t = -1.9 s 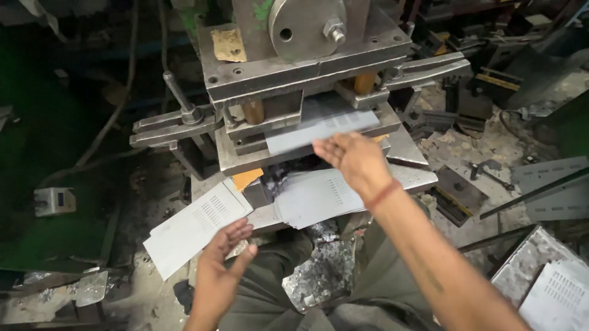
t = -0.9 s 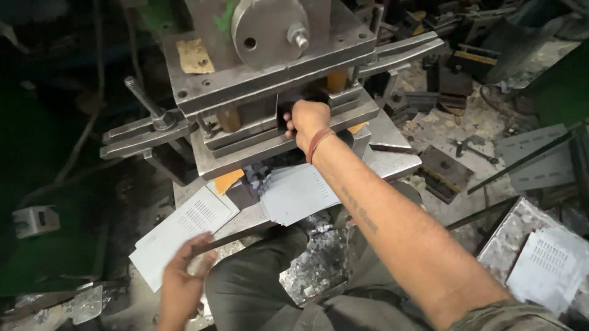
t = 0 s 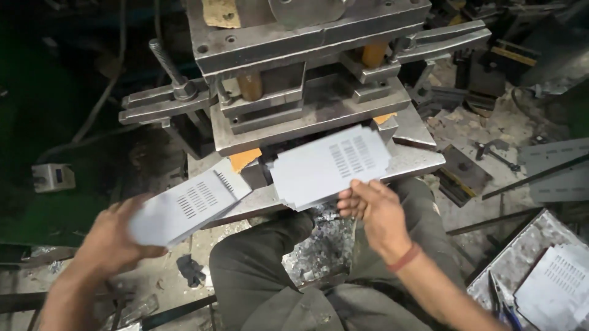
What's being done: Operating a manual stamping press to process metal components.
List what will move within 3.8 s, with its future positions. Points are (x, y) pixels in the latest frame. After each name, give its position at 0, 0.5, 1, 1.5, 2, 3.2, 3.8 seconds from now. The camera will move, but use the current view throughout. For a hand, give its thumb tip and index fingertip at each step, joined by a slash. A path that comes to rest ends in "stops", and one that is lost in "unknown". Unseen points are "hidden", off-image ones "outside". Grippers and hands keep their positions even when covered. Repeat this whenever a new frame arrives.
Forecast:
slotted metal plate: (331, 165) (338, 180) (338, 180) (338, 180) (338, 180) hidden hidden
slotted metal plate: (182, 208) (287, 200) (326, 88) (344, 75) (333, 80) (343, 176) (343, 176)
slotted metal plate: (235, 181) (235, 181) (235, 181) (235, 181) (215, 190) (301, 198) (337, 74)
left hand: (161, 258)/(146, 195) (277, 261)/(254, 198) (274, 246)/(247, 197) (278, 262)/(256, 219) (211, 233)/(188, 179) (293, 256)/(268, 192) (286, 252)/(256, 206)
right hand: (357, 184)/(348, 183) (304, 226)/(294, 223) (349, 93)/(340, 96) (343, 89)/(333, 85) (337, 88)/(325, 87) (316, 229)/(309, 235) (341, 93)/(334, 88)

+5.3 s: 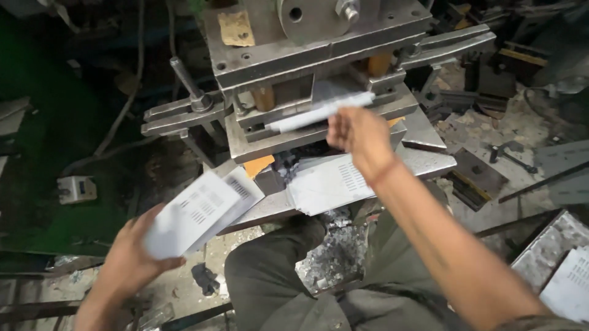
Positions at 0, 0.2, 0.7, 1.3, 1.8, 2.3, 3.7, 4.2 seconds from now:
slotted metal plate: (322, 109) (339, 157) (331, 185) (331, 185) (331, 185) (331, 185) hidden hidden
slotted metal plate: (190, 215) (187, 232) (323, 186) (340, 86) (338, 84) (332, 86) (338, 180) (340, 183)
slotted metal plate: (237, 195) (237, 195) (237, 195) (237, 195) (237, 195) (237, 195) (214, 209) (285, 217)
left hand: (181, 267)/(162, 207) (193, 290)/(157, 230) (315, 250)/(280, 179) (284, 254)/(253, 213) (289, 269)/(264, 228) (280, 273)/(258, 235) (203, 253)/(185, 200) (280, 273)/(247, 209)
right hand: (345, 108)/(335, 107) (368, 175)/(359, 179) (338, 213)/(330, 213) (342, 101)/(329, 91) (342, 96)/(332, 91) (331, 96)/(321, 97) (366, 194)/(359, 193) (300, 251)/(295, 243)

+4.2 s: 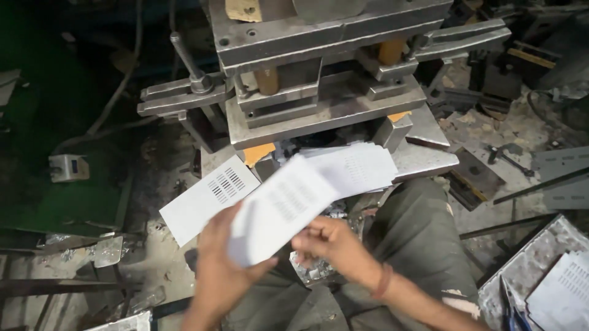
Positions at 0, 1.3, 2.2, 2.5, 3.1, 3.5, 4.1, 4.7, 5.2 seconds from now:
slotted metal plate: (281, 210) (338, 74) (334, 80) (325, 119) (330, 178) stops
slotted metal plate: (208, 199) (208, 199) (198, 213) (198, 240) (317, 197) (331, 100) (337, 75) stops
left hand: (274, 267)/(242, 201) (285, 264)/(262, 220) (195, 260)/(164, 207) (211, 293)/(169, 245) (310, 261)/(272, 194) (299, 258)/(261, 210) (311, 278)/(286, 234) (311, 282)/(293, 242) (306, 282)/(289, 242)
right hand: (296, 245)/(290, 236) (338, 88)/(328, 86) (339, 84)/(326, 82) (353, 134)/(345, 137) (332, 220)/(323, 214) (350, 108)/(341, 110) (336, 86)/(326, 84) (338, 91)/(329, 88) (345, 85)/(333, 80)

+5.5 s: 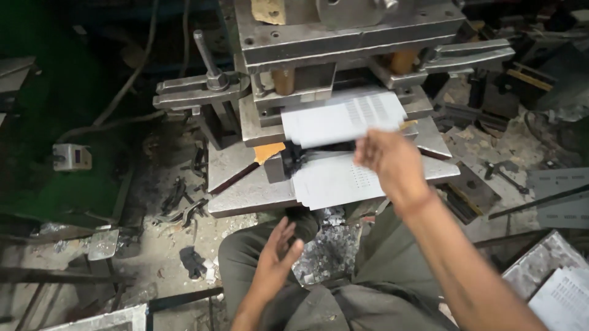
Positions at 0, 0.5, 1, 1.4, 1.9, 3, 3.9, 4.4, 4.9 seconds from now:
slotted metal plate: (343, 120) (345, 184) hidden hidden hidden hidden hidden hidden hidden
stack of notched metal plates: (337, 182) (345, 182) (341, 182) (333, 205) (329, 214) (310, 180) (308, 180) (306, 176) (309, 176)
left hand: (300, 245)/(285, 218) (307, 205)/(320, 205) (308, 200)/(313, 206) (303, 225)/(306, 228) (280, 225)/(282, 215) (287, 206)/(250, 182) (303, 202)/(234, 172) (293, 199)/(239, 176) (293, 196)/(239, 176)
right hand: (374, 132)/(364, 137) (393, 202)/(390, 220) (381, 177)/(384, 183) (383, 194)/(374, 199) (365, 206)/(364, 208) (341, 185)/(346, 152) (335, 192)/(346, 146) (337, 182)/(340, 152) (340, 180)/(344, 151)

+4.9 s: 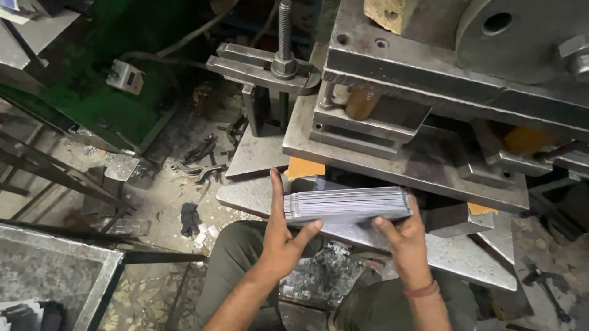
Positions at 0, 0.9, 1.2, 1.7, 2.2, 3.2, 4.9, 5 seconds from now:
stack of notched metal plates: (347, 206) (341, 214) (345, 219) (351, 287) (242, 305) outside hidden hidden
left hand: (322, 224)/(274, 174) (306, 226)/(289, 187) (304, 231)/(289, 191) (309, 283)/(310, 259) (177, 297)/(182, 275) outside unknown
right hand: (376, 222)/(394, 192) (371, 233)/(398, 202) (376, 240)/(392, 211) unknown

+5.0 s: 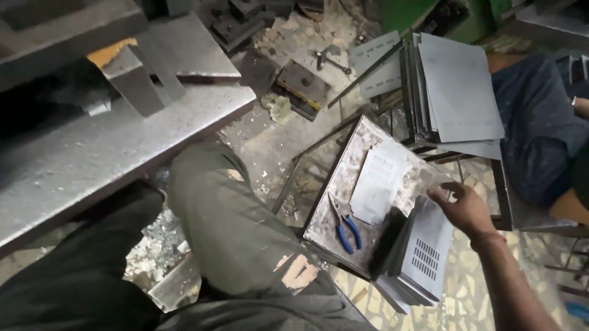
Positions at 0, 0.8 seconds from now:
stack of rectangular slotted metal blanks: (423, 250) outside
right hand: (429, 192)/(441, 191) outside

